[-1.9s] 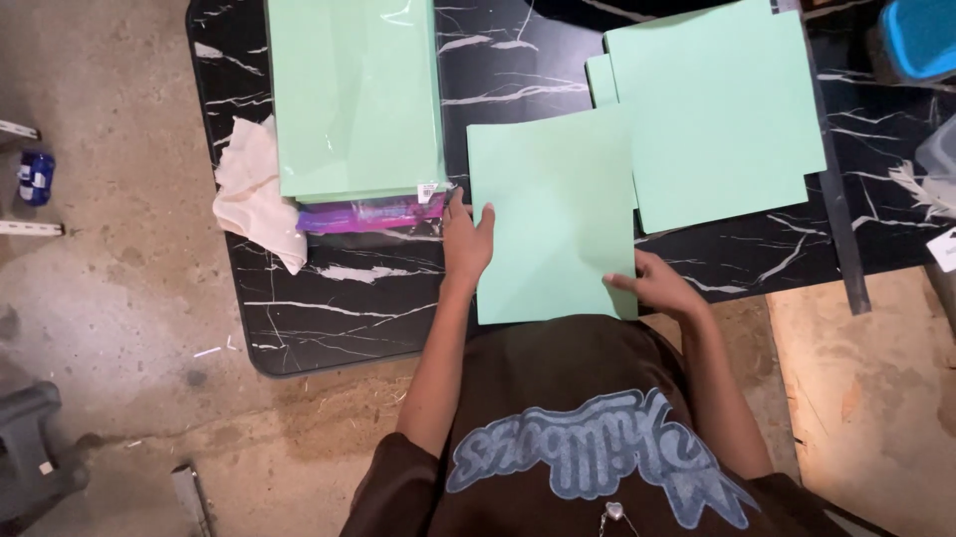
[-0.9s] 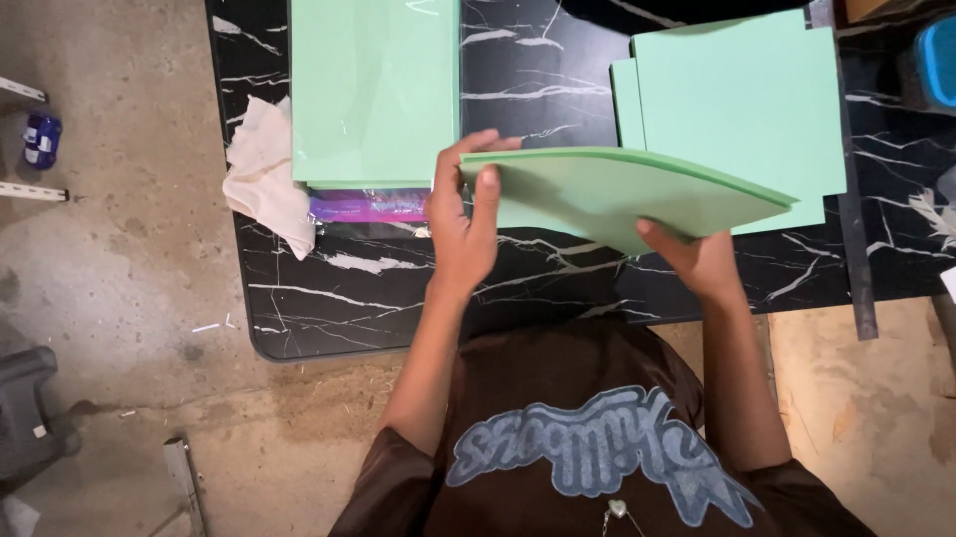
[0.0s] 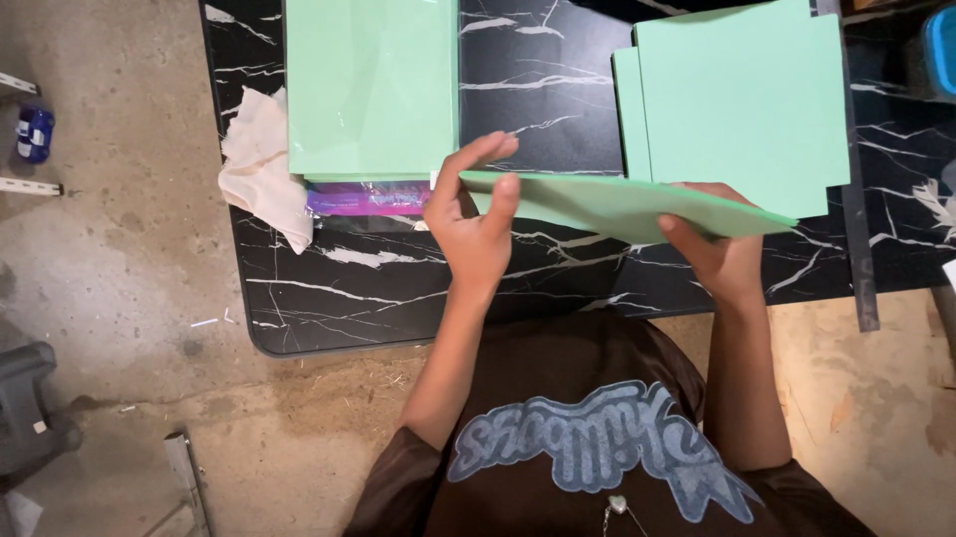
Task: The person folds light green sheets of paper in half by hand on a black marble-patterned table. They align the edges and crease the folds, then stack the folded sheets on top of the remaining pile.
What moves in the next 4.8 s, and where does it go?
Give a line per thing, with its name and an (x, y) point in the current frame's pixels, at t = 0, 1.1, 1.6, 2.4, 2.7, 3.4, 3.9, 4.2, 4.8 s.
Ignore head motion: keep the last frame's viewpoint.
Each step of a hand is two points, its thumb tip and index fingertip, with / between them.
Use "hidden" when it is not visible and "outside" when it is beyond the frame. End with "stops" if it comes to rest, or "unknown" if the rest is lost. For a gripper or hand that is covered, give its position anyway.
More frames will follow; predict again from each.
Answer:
stack of light green paper sheets: (612, 206) (608, 206) (611, 185) (556, 200) (549, 192) (547, 193) (540, 188) stops
left hand: (513, 172)/(496, 139) (517, 201)/(492, 173) (525, 154)/(503, 129) (494, 155)/(486, 148) (490, 153)/(489, 145) (491, 147)/(475, 138) (484, 151)/(465, 135) (480, 153)/(463, 121) (491, 145)/(476, 137)
right hand: (662, 220)/(677, 194) (665, 219)/(684, 193) (664, 138)/(674, 130) (568, 120)/(584, 82) (507, 137)/(506, 118) (541, 148)/(536, 140) (542, 150)/(533, 141) (518, 136)/(509, 111) (530, 154)/(531, 142)

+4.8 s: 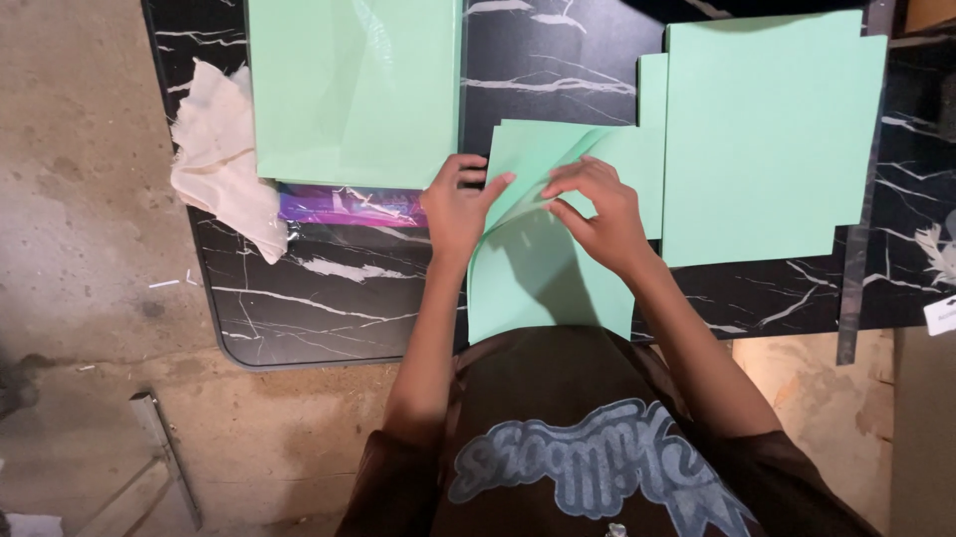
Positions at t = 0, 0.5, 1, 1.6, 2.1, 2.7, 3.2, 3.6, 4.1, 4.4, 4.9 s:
left hand: (498, 170)/(481, 155) (491, 187)/(473, 130) (501, 177)/(471, 149) (499, 192)/(471, 130) (500, 181)/(482, 138) (517, 175)/(477, 151) (492, 192)/(472, 176) (512, 170)/(481, 146) (498, 188)/(488, 148) (508, 181)/(493, 141) (503, 185)/(469, 114)
right hand: (547, 205)/(550, 194) (520, 174)/(508, 135) (563, 199)/(559, 189) (526, 174)/(527, 160) (569, 192)/(567, 174) (583, 217)/(576, 203) (526, 187)/(517, 145) (579, 203)/(575, 191) (531, 181)/(526, 138) (549, 192)/(555, 181) (551, 196)/(547, 159)

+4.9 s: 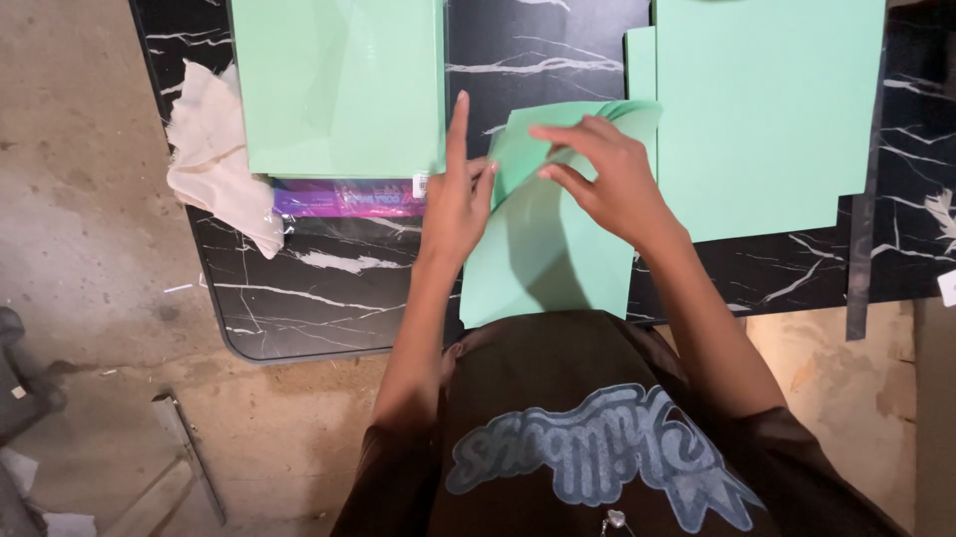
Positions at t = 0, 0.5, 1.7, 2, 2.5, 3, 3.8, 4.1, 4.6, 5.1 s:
left hand: (494, 169)/(455, 98) (512, 172)/(477, 109) (509, 165)/(471, 101) (489, 179)/(464, 107) (497, 185)/(473, 111) (520, 173)/(508, 141) (498, 160)/(468, 98) (491, 184)/(478, 104) (520, 204)/(512, 127) (507, 161)/(473, 105)
right hand: (540, 176)/(534, 139) (546, 191)/(554, 179) (560, 201)/(563, 186) (534, 175)/(527, 132) (530, 177)/(526, 165) (556, 193)/(555, 161) (548, 203)/(547, 175) (522, 181)/(513, 132) (566, 205)/(567, 189) (562, 208)/(572, 191)

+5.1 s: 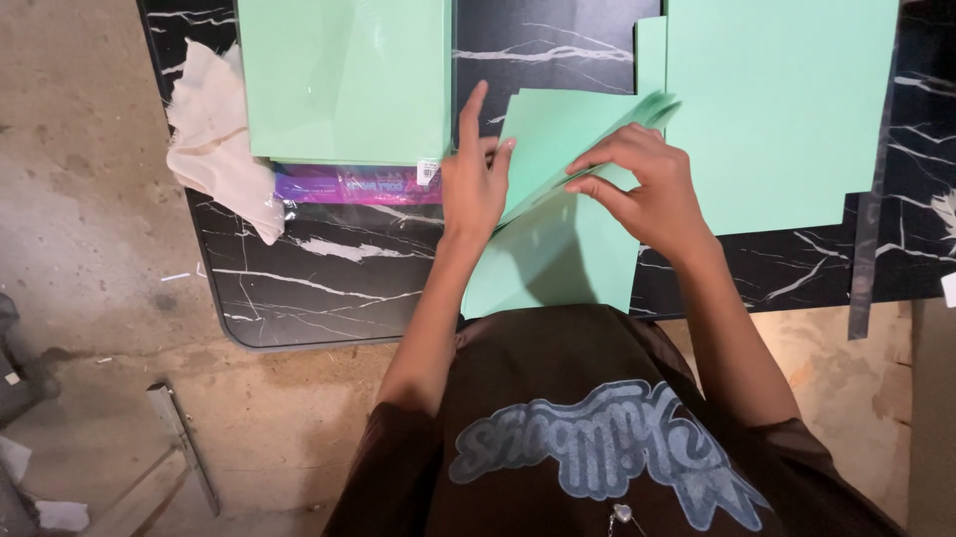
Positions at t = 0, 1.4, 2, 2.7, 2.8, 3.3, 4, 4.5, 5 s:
left hand: (510, 145)/(477, 86) (505, 166)/(504, 104) (503, 155)/(471, 88) (528, 174)/(500, 102) (534, 173)/(499, 99) (512, 170)/(468, 101) (502, 147)/(452, 95) (512, 189)/(505, 122) (511, 149)/(484, 104)
right hand: (567, 187)/(577, 170) (534, 167)/(530, 128) (549, 179)/(554, 152) (556, 181)/(560, 163) (565, 188)/(566, 172) (547, 171)/(549, 113) (580, 194)/(581, 172) (550, 182)/(549, 172) (568, 211)/(573, 188)

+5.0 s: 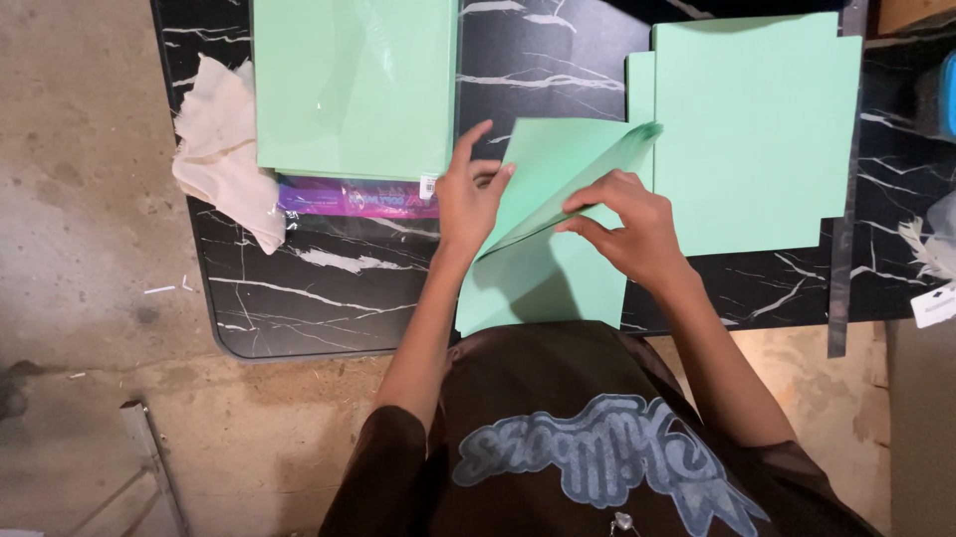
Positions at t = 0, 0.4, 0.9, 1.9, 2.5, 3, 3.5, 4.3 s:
stack of light green paper sheets: (553, 230) (550, 236) (551, 237) (556, 240) (650, 220) (646, 220) (640, 246) (565, 234)
left hand: (511, 168)/(487, 124) (506, 206)/(502, 129) (532, 207)/(509, 141) (546, 230)/(536, 170) (538, 229)/(534, 215) (569, 215)/(547, 180) (555, 238)/(515, 192) (488, 176)/(478, 166)
right hand: (566, 226)/(572, 204) (538, 209)/(535, 168) (579, 208)/(569, 203) (565, 209)/(564, 187) (742, 231)/(746, 197) (697, 247)/(718, 217) (716, 262)/(746, 232) (618, 191)/(638, 157)

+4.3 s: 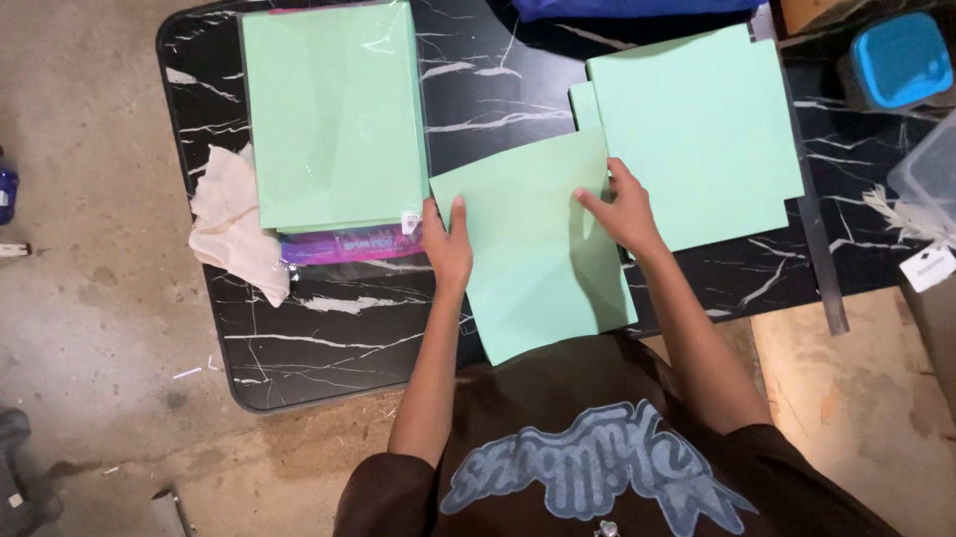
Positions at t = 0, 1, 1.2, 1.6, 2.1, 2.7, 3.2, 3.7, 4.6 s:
left hand: (460, 200)/(452, 194) (491, 196)/(503, 186) (482, 188)/(497, 183) (488, 186)/(474, 164) (499, 205)/(478, 152) (483, 199)/(456, 153) (467, 215)/(448, 152) (478, 194)/(473, 190) (475, 192)/(474, 184)
right hand: (577, 197)/(590, 167) (528, 186)/(526, 174) (549, 185)/(524, 162) (544, 217)/(530, 208) (525, 189)/(525, 185) (530, 219)/(523, 204) (504, 185)/(492, 146) (511, 182)/(502, 154) (512, 179)/(498, 169)

